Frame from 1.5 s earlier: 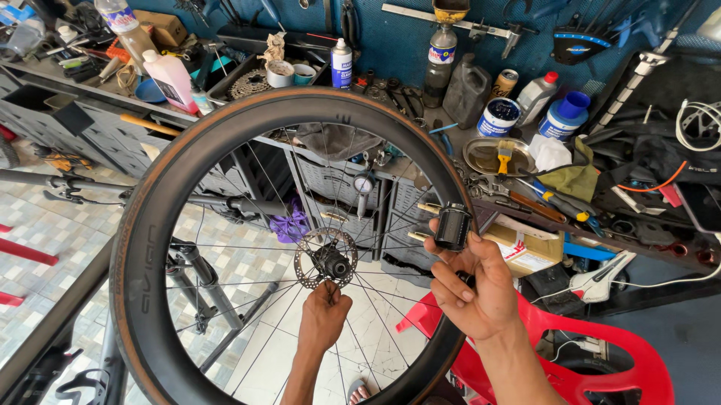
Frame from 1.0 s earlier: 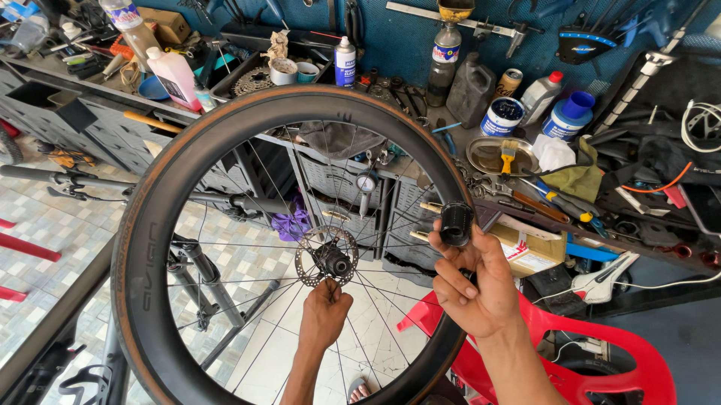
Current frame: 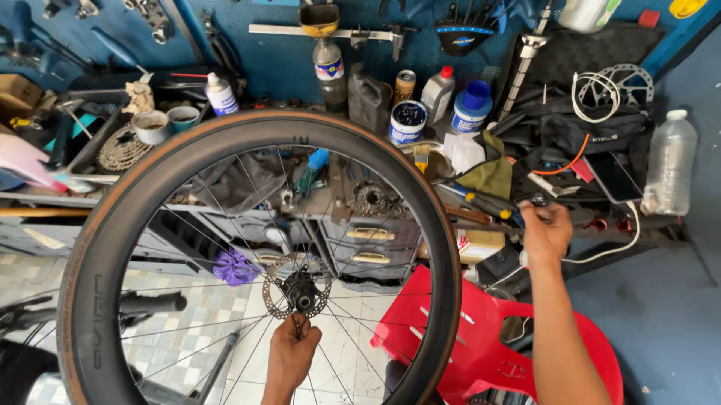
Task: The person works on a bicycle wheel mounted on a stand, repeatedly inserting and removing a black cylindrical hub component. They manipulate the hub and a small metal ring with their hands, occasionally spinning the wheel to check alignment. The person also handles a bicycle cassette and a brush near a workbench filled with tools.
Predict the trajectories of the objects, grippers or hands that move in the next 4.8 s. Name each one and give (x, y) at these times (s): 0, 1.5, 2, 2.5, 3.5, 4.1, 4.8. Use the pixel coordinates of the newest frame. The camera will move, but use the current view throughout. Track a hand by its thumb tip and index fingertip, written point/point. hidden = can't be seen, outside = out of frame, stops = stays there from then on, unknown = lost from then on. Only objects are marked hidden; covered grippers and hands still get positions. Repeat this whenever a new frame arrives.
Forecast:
black bicycle wheel with tan-wall tire and disc rotor: (296, 288) (213, 378) (197, 404) stops
small black ring-shaped axle end cap: hidden (274, 358) (290, 403) outside outside outside outside
left hand: (314, 331)/(302, 339) outside outside stops
right hand: (526, 201)/(538, 206) (279, 371)/(269, 353) (299, 393)/(290, 391) outside/(294, 404) (305, 393)/(290, 382) outside/(276, 400) outside/(276, 400)

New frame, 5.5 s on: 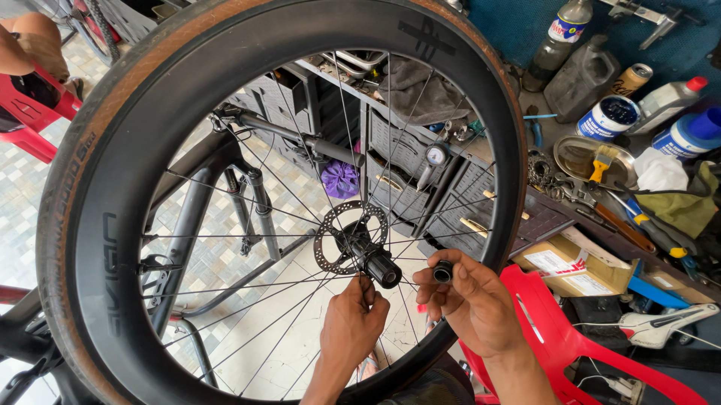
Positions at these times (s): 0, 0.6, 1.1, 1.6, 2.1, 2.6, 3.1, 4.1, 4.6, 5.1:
small black ring-shaped axle end cap: (443, 271) (441, 270) (438, 271) (405, 280) (397, 279) (395, 278) (392, 275) (371, 272) (378, 285) (380, 310)
left hand: (380, 297)/(368, 304) (380, 297)/(368, 302) (380, 296)/(369, 301) (382, 295)/(370, 301) (382, 296)/(369, 302) (381, 296)/(368, 302) (380, 294)/(367, 301) (366, 292)/(352, 301) (378, 301)/(363, 304) (384, 318)/(365, 307)
right hand: (466, 267)/(434, 262) (462, 276)/(441, 260) (459, 278)/(440, 261) (406, 293)/(412, 270) (393, 290)/(405, 271) (392, 289)/(403, 271) (390, 288)/(402, 276) (393, 275)/(393, 231) (391, 293)/(389, 244) (393, 317)/(390, 255)

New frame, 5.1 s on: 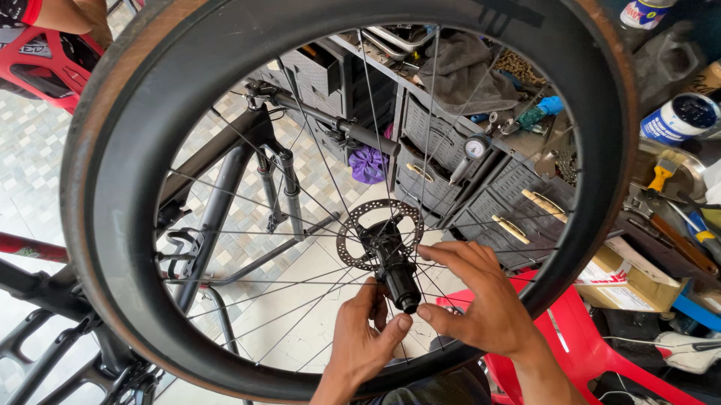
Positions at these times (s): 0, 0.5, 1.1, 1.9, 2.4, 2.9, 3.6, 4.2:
black bicycle wheel with tan-wall tire and disc rotor: (382, 239) (389, 266) (389, 247) (391, 243) (393, 262) (394, 262) (402, 241) (444, 144)
small black ring-shaped axle end cap: (409, 305) (422, 360) (413, 311) (418, 307) (429, 348) (432, 351) (452, 316) (506, 139)
left hand: (413, 314)/(392, 297) (425, 372)/(406, 329) (414, 320)/(404, 311) (423, 318)/(402, 310) (413, 350)/(402, 332) (417, 348)/(404, 332) (425, 307)/(417, 311) (461, 164)/(465, 195)
right hand: (423, 315)/(424, 249) (435, 365)/(437, 287) (420, 320)/(429, 263) (437, 316)/(432, 254) (446, 349)/(439, 279) (447, 349)/(442, 281) (458, 296)/(451, 256) (511, 181)/(511, 131)

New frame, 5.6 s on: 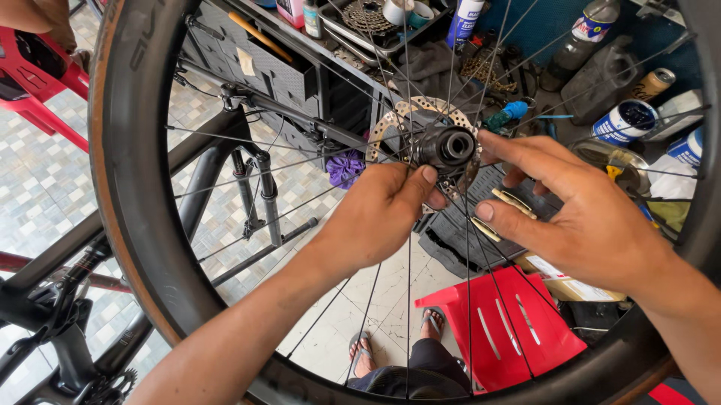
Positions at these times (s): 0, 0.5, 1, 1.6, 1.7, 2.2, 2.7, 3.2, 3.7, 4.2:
black bicycle wheel with tan-wall tire and disc rotor: (428, 144) (431, 159) (433, 167) (433, 170) (431, 169) (432, 170) (432, 174) (428, 174) (419, 175) (395, 228)
small black ring-shaped axle end cap: (457, 145) (461, 175) (468, 180) (468, 183) (467, 182) (467, 183) (468, 187) (457, 186) (431, 197) (416, 285)
left hand: (432, 169)/(436, 205) (433, 193)/(436, 224) (436, 196)/(440, 219) (435, 199)/(438, 222) (436, 199)/(436, 222) (436, 200)/(436, 224) (438, 204)/(438, 228) (433, 200)/(434, 227) (414, 212)/(413, 220) (417, 301)/(388, 285)
right hand: (486, 218)/(481, 140) (490, 222)/(497, 156) (462, 204)/(468, 161) (462, 196)/(477, 164) (461, 196)/(477, 165) (464, 196)/(475, 166) (470, 214)/(477, 178) (464, 235)/(471, 146) (477, 235)/(476, 130) (432, 289)/(449, 217)

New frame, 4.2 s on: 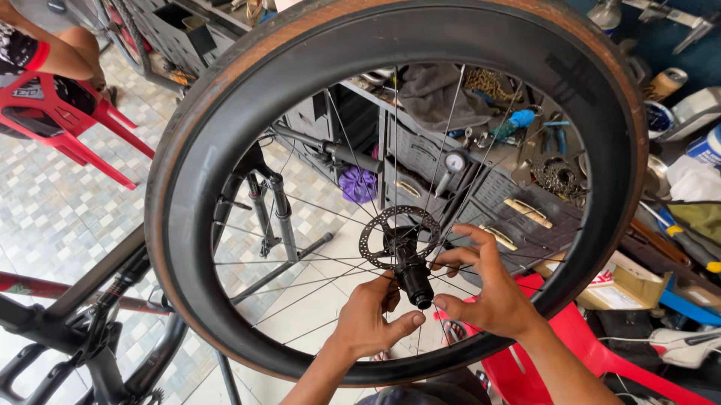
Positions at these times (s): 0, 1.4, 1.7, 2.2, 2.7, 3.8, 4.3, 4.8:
black bicycle wheel with tan-wall tire and disc rotor: (401, 243) (397, 266) (396, 264) (384, 250) (373, 253) (367, 258) (378, 247) (406, 223)
small black ring-shaped axle end cap: (424, 301) (420, 322) (417, 319) (426, 291) (421, 282) (415, 282) (423, 269) (459, 239)
left hand: (424, 318)/(396, 301) (421, 334)/(397, 318) (419, 331)/(396, 318) (403, 290)/(398, 289) (394, 284)/(391, 285) (388, 287)/(385, 289) (397, 276)/(393, 275) (428, 252)/(425, 257)
right hand: (440, 306)/(456, 231) (429, 331)/(451, 255) (427, 325)/(452, 253) (422, 302)/(441, 285) (424, 292)/(429, 278) (414, 288)/(427, 286) (423, 280)/(436, 270) (458, 249)/(472, 239)

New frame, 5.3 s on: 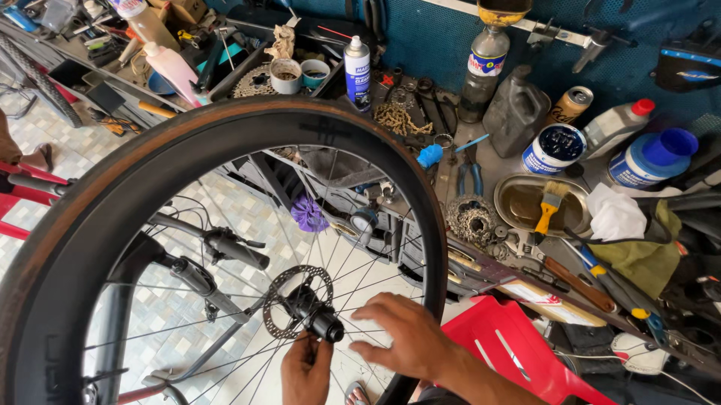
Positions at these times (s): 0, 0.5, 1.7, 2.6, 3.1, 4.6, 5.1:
black bicycle wheel with tan-wall tire and disc rotor: (301, 304) (291, 312) (287, 317) (287, 316) (293, 346) (321, 391) (323, 354)
small black ring-shaped axle end cap: (335, 333) (319, 346) (320, 345) (319, 350) hidden hidden hidden
large cassette sprocket cluster: (469, 218) (469, 212) (468, 196) (497, 165) (504, 232) (348, 389) (533, 289)
left hand: (328, 340)/(326, 331) (319, 350)/(315, 347) (317, 351)/(313, 348) (319, 354)/(313, 353) (312, 384)/(305, 374) (282, 384)/(283, 383) (299, 341)/(302, 341)
right hand: (358, 342)/(360, 316) (483, 199)/(482, 182) (473, 180)/(475, 172) (515, 156)/(520, 141) (517, 207)/(498, 202) (321, 388)/(310, 391) (532, 262)/(516, 258)

